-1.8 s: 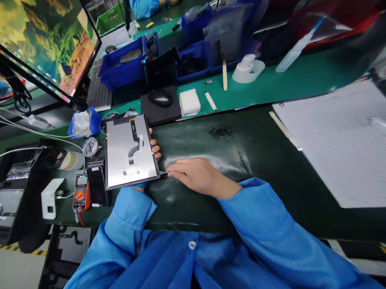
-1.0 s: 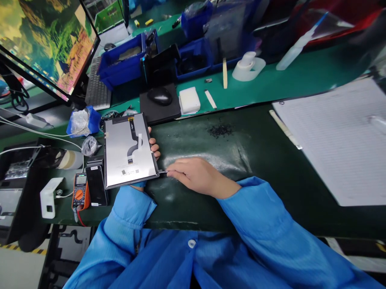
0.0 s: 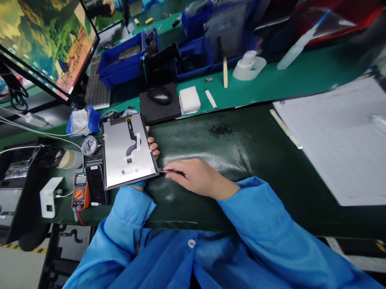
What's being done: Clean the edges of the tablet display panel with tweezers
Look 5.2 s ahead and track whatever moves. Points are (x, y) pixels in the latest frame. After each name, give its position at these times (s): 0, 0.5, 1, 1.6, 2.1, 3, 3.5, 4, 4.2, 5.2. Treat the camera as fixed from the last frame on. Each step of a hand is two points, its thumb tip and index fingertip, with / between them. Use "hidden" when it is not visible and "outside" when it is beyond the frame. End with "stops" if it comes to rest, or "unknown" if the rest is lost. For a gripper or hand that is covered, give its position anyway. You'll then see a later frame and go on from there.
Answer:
silver-backed tablet display panel: (129, 151) (128, 151) (127, 152) (126, 152) (124, 152) (121, 154) (119, 156) (120, 157) (124, 159) (121, 167)
dark metal tweezers: (172, 171) (172, 171) (172, 170) (172, 170) (172, 170) (170, 168) (170, 166) (180, 156) (185, 152) (182, 154)
left hand: (141, 139)/(147, 128) (139, 139)/(145, 128) (137, 138)/(145, 128) (135, 139)/(141, 128) (133, 139)/(140, 128) (129, 139)/(137, 129) (128, 142)/(133, 129) (130, 140)/(134, 126) (132, 140)/(144, 130) (123, 146)/(143, 138)
right hand: (167, 174)/(163, 172) (166, 175)/(163, 173) (166, 173)/(162, 170) (167, 174)/(164, 171) (168, 172)/(164, 172) (168, 168)/(166, 171) (168, 167)/(168, 175) (176, 156)/(170, 159) (180, 151)/(174, 153) (176, 155)/(173, 153)

